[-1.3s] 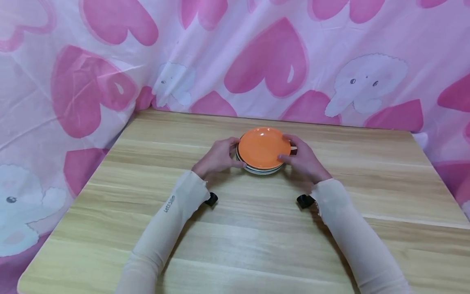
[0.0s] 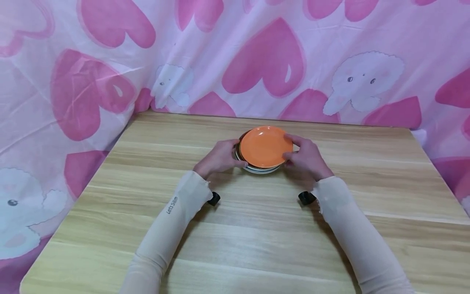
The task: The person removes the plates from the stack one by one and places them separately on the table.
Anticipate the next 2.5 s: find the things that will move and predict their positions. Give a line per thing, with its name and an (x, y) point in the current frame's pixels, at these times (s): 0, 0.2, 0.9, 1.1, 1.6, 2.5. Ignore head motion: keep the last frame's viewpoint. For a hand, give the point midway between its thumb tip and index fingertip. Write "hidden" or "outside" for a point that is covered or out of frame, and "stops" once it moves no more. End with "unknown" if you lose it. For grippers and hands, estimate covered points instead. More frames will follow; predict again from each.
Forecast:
orange plate: (267, 146) (269, 146) (270, 147) (271, 146) (276, 144) (297, 137)
left hand: (248, 157) (248, 157) (252, 154) (251, 154) (255, 153) (257, 153)
right hand: (285, 145) (288, 144) (289, 144) (291, 144) (296, 141) (318, 137)

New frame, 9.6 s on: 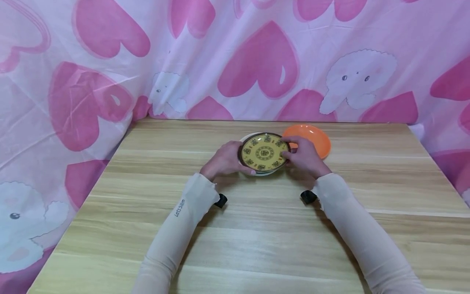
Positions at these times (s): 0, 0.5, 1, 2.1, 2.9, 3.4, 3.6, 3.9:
yellow patterned plate with brown rim: (265, 152) (265, 152) (267, 150) (294, 142) (314, 144) (324, 143) (329, 143) (335, 146)
right hand: (282, 146) (284, 146) (286, 145) (315, 139) (334, 142) (345, 142) (350, 142) (356, 146)

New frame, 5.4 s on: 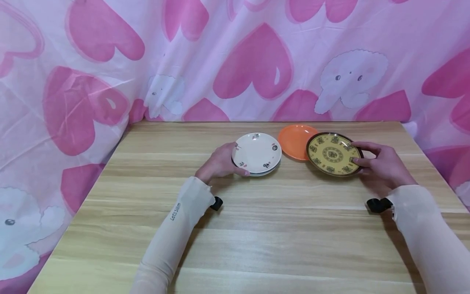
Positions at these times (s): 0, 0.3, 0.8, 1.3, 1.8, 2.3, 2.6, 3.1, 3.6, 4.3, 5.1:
yellow patterned plate with brown rim: (334, 154) (330, 158) (323, 171) (320, 178) (317, 184) (314, 188) stops
right hand: (354, 152) (349, 156) (341, 164) (336, 170) (332, 174) (326, 176) (325, 176) (324, 176) (324, 177) (316, 155) (279, 146)

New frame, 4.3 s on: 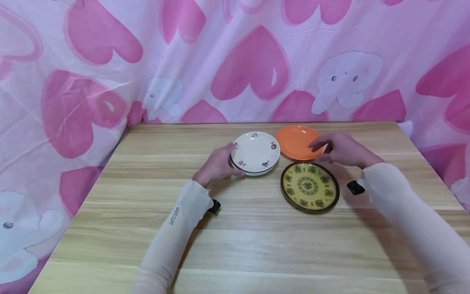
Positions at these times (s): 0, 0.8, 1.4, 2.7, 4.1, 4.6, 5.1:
white plate with small motifs: (256, 151) (258, 152) (259, 152) (265, 151) (258, 192) (254, 199) (253, 201)
right hand: (314, 155) (277, 146) (278, 147) (285, 147) (271, 176) (267, 183) (266, 185)

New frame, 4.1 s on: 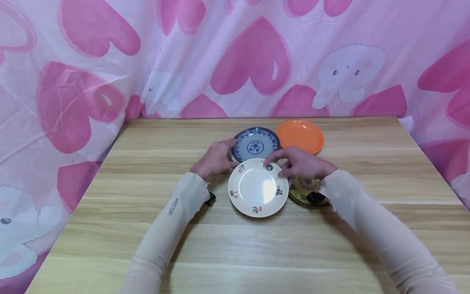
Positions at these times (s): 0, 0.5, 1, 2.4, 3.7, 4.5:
white plate with small motifs: (258, 188) (255, 195) stops
right hand: (272, 172) (268, 178) (266, 181) (265, 184) (264, 183) (267, 160)

